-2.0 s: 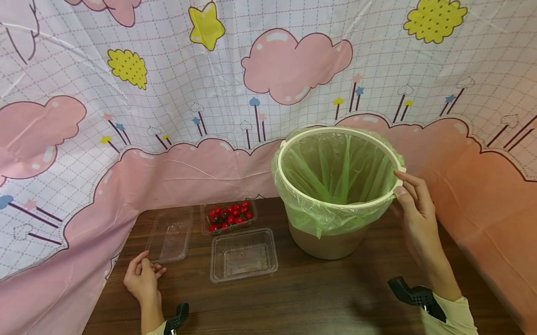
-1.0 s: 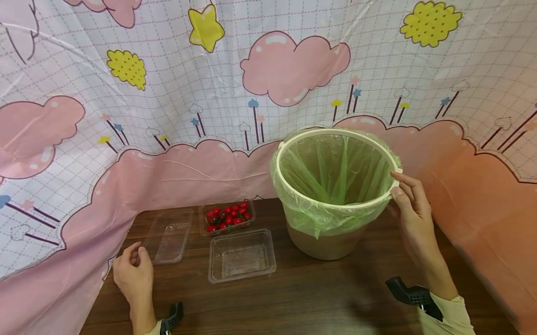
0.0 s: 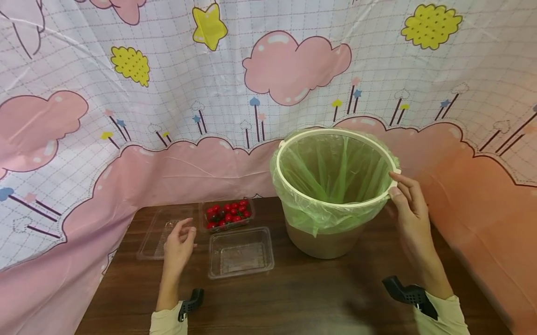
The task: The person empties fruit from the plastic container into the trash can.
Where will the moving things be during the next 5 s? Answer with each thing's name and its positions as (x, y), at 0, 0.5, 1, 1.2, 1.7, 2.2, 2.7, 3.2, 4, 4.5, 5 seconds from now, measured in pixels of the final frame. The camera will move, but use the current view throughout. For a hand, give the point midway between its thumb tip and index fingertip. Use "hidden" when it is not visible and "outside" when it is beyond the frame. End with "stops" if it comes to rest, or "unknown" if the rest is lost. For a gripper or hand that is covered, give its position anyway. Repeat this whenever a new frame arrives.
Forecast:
clear plastic fruit container: (227, 214) (227, 214) (227, 214) (226, 214) (227, 214) (223, 209) (219, 207) (217, 199) (217, 187) (220, 174) (233, 160)
bunch of red cherry tomatoes: (227, 214) (227, 214) (228, 214) (227, 214) (228, 215) (223, 210) (219, 209) (217, 201) (217, 191) (220, 177) (231, 162)
left hand: (198, 222) (207, 221) (211, 220) (212, 221) (210, 221) (203, 217) (196, 215) (189, 207) (183, 197) (184, 182) (195, 165)

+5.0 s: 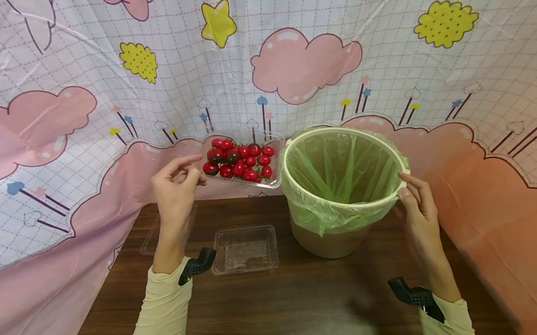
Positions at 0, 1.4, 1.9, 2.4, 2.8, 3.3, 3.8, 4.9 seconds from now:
clear plastic fruit container: (241, 158) (298, 141) (306, 148) (311, 150) (311, 150) (312, 150) stops
bunch of red cherry tomatoes: (239, 161) (292, 147) (301, 154) (305, 156) (307, 158) (308, 160) (309, 163) (318, 176)
left hand: (203, 163) (262, 143) (270, 145) (276, 146) (282, 149) (284, 151) (286, 152) (291, 153)

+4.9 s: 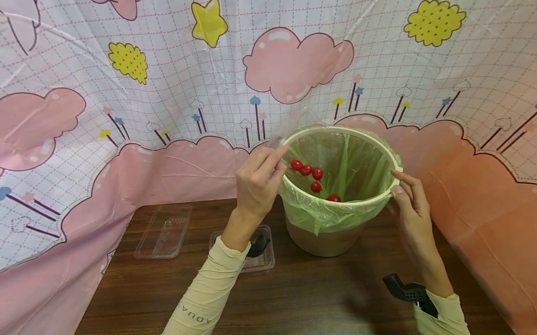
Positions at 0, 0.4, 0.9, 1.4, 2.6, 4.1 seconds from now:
clear plastic fruit container: (308, 145) (307, 141) (294, 136) (267, 144) (236, 185) (228, 210)
bunch of red cherry tomatoes: (311, 175) (326, 198) hidden hidden hidden hidden
left hand: (284, 152) (286, 154) (264, 153) (233, 159) (208, 191) (206, 213)

